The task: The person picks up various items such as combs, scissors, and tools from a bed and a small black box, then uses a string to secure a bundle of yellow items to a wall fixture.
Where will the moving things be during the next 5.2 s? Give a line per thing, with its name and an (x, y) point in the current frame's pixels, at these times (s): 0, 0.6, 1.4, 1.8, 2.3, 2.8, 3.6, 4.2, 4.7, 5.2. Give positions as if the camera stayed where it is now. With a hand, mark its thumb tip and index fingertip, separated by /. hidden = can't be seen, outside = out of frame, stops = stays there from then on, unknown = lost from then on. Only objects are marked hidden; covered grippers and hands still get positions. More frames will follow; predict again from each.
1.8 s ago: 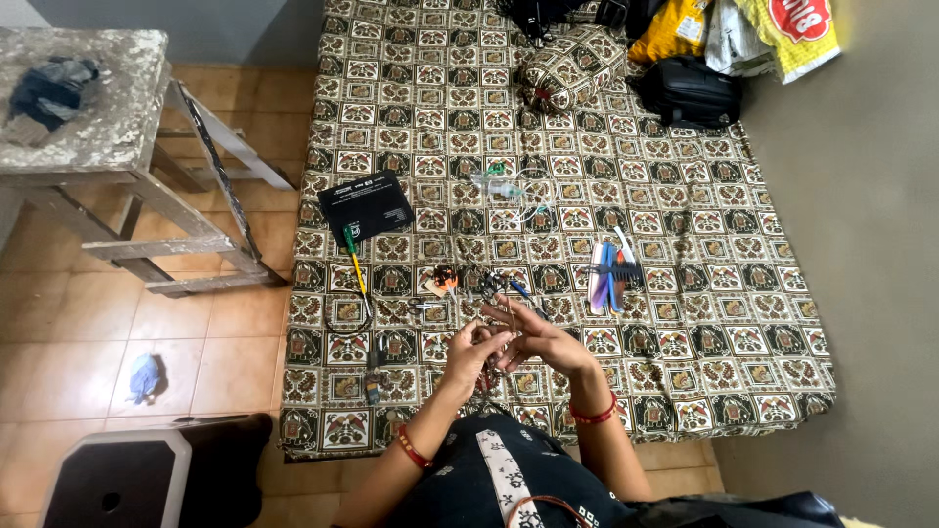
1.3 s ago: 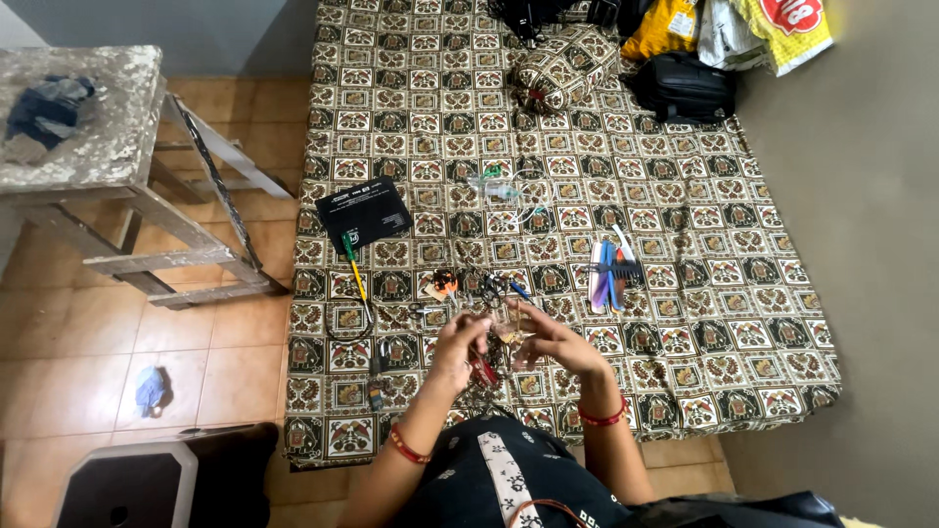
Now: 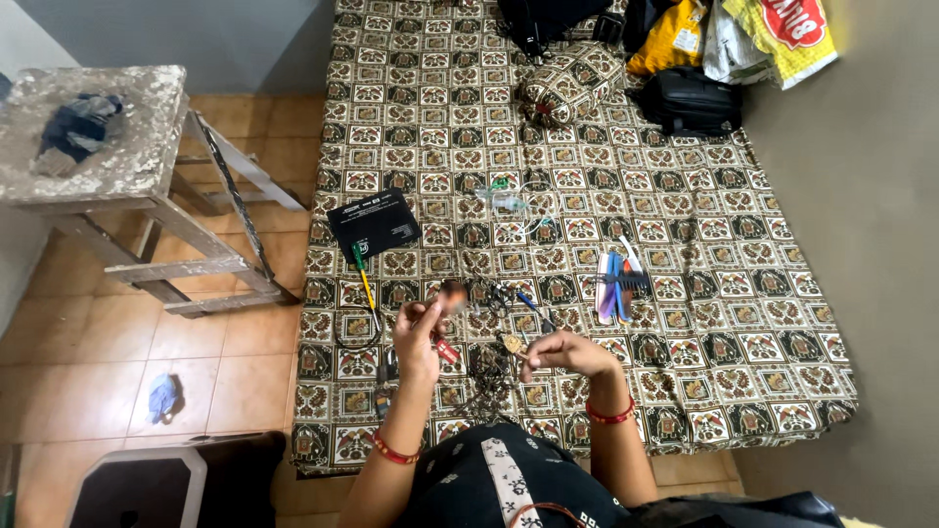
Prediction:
red keychain with keys: (445, 349) (450, 361) (338, 506) outside outside outside outside hidden hidden hidden
thin pale chain: (496, 340) (464, 318) (347, 415) outside outside outside outside hidden hidden hidden
left hand: (438, 304)/(424, 308) (447, 314)/(434, 319) (279, 510)/(272, 511) outside outside outside outside unknown
right hand: (534, 360)/(531, 373) (487, 333)/(475, 324) (380, 388)/(381, 392) outside outside outside unknown

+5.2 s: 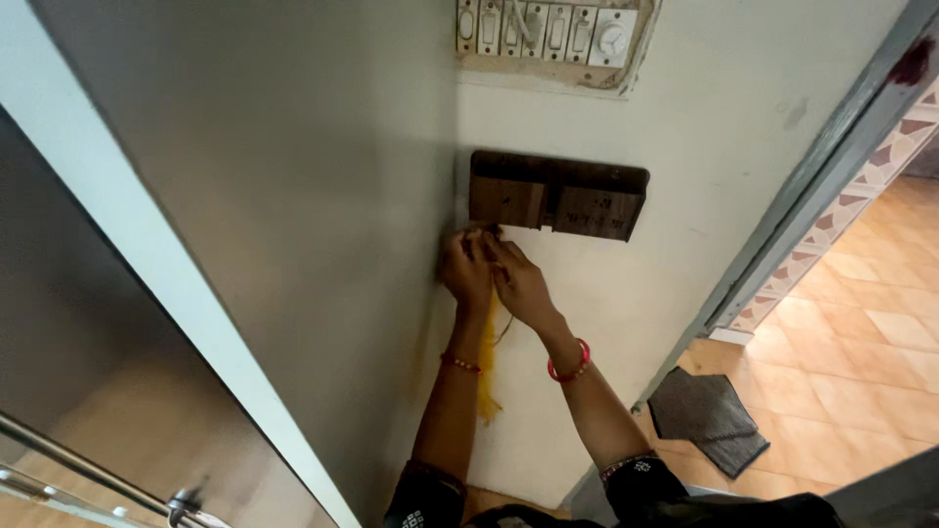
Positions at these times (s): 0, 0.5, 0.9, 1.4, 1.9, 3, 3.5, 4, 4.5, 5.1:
thin pale chain: (503, 330) hidden hidden hidden (459, 329) hidden hidden hidden hidden hidden
left hand: (474, 237)/(467, 235) (469, 233)/(464, 233) (461, 265)/(454, 259) (460, 370)/(456, 372) (465, 456)/(461, 447) outside unknown
right hand: (496, 270)/(488, 238) (499, 268)/(489, 235) (486, 287)/(477, 258) (455, 362)/(451, 342) (463, 385)/(462, 361) outside unknown

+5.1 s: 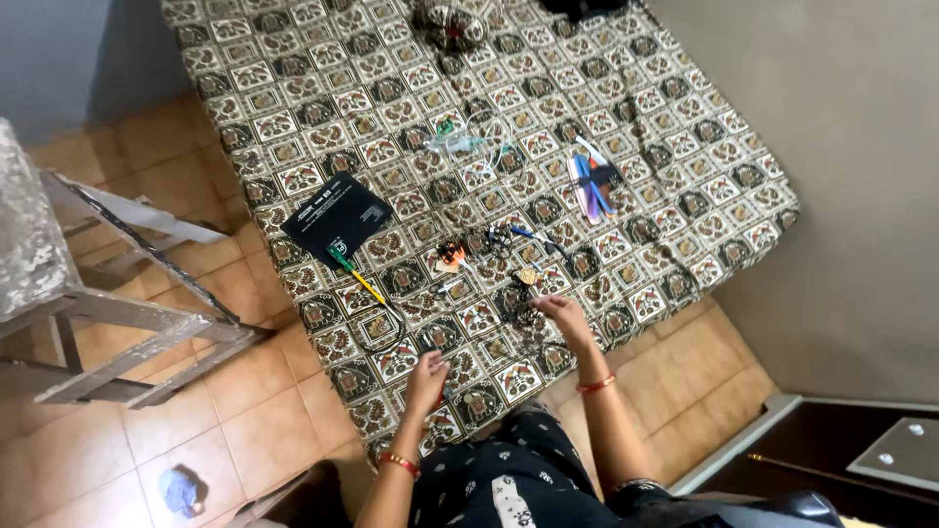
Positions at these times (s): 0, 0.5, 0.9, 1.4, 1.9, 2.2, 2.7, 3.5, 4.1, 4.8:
dark cord necklace: (528, 320) (512, 296) (471, 304) (450, 306) (445, 300) (442, 299) (465, 316) (468, 325) (446, 317) (452, 319)
left hand: (451, 359)/(441, 347) (509, 322)/(513, 305) (471, 326)/(488, 318) (449, 326)/(466, 314) (420, 329)/(432, 329) (423, 331)/(430, 332) (458, 351)/(460, 324) (474, 345)/(477, 331) (454, 337)/(454, 329) (453, 334)/(448, 316)
right hand: (538, 299)/(531, 300) (525, 273)/(516, 278) (504, 295)/(498, 286) (472, 333)/(471, 328) (504, 295)/(497, 305) (493, 280)/(492, 292) (493, 284)/(489, 293) (505, 271)/(501, 282) (511, 263)/(507, 276) (477, 316)/(470, 312)

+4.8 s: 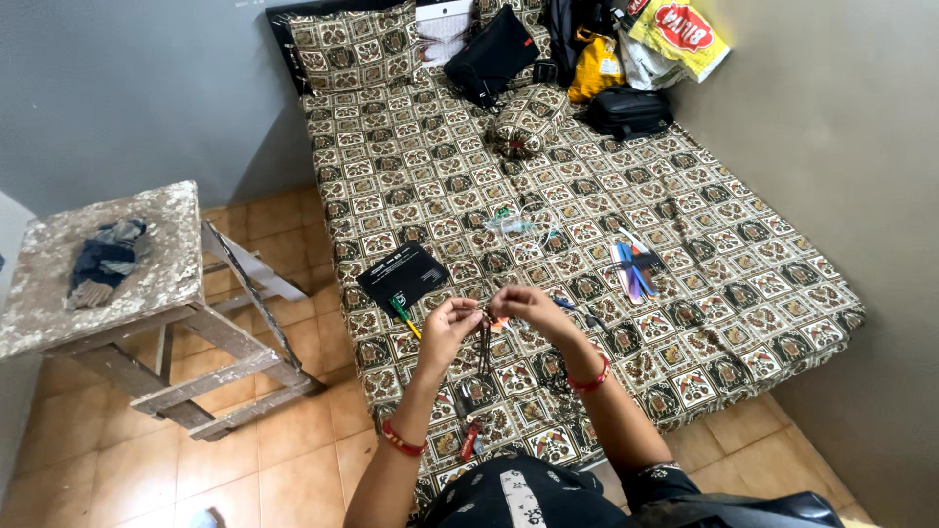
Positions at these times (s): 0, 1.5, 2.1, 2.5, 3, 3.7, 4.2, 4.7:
dark cord necklace: (484, 343) (501, 341) (514, 337) (504, 335) (495, 320) (498, 344) (501, 360) (487, 382)
left hand: (479, 315)/(477, 305) (503, 323)/(509, 317) (488, 300)/(494, 285) (496, 304)/(503, 297) (487, 302)/(494, 294) (494, 306)/(499, 297) (487, 332)/(489, 328) (451, 368)/(452, 365)
right hand: (498, 306)/(494, 306) (508, 305)/(505, 304) (519, 289)/(514, 300) (517, 292)/(511, 304) (525, 292)/(516, 303) (506, 316)/(501, 309) (511, 320)/(511, 324) (492, 340)/(498, 345)

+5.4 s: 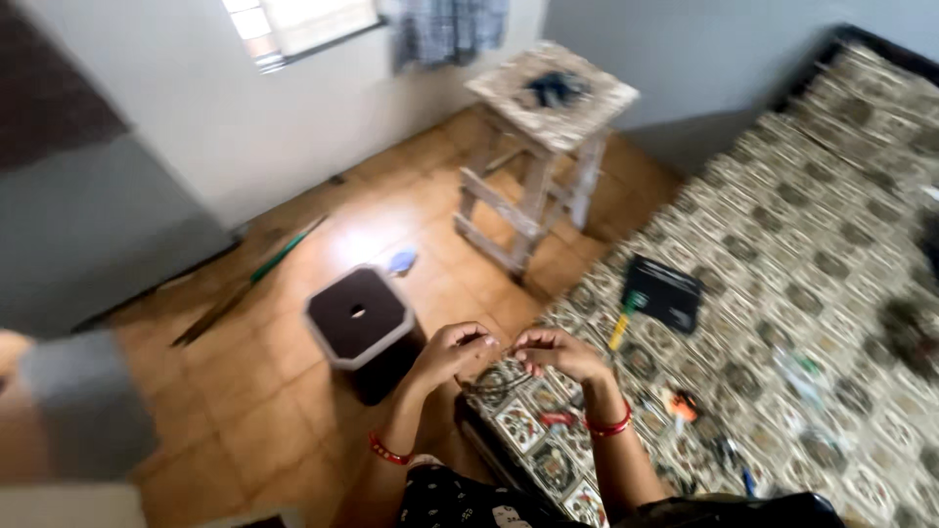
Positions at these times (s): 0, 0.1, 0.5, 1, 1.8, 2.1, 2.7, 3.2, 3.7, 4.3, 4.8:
dark cord necklace: (494, 386) (452, 374) (255, 370) outside outside outside hidden hidden hidden outside outside
left hand: (489, 341)/(493, 345) (450, 340)/(454, 344) (222, 340)/(235, 345) outside outside unknown
right hand: (521, 356)/(513, 355) (474, 349)/(468, 349) (257, 329)/(241, 328) outside outside unknown

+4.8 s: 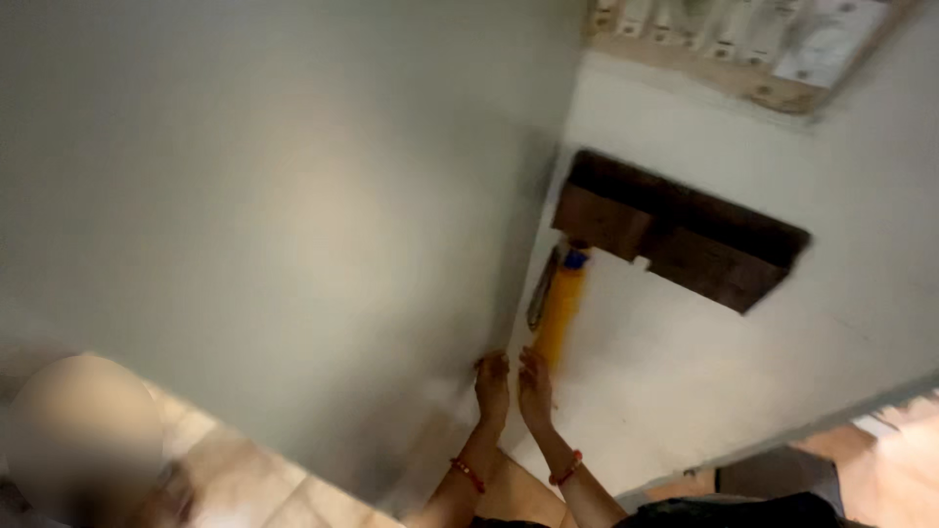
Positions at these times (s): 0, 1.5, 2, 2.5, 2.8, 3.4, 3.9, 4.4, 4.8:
left hand: (503, 361)/(507, 356) outside outside unknown
right hand: (525, 368)/(525, 349) outside outside outside outside outside outside outside outside

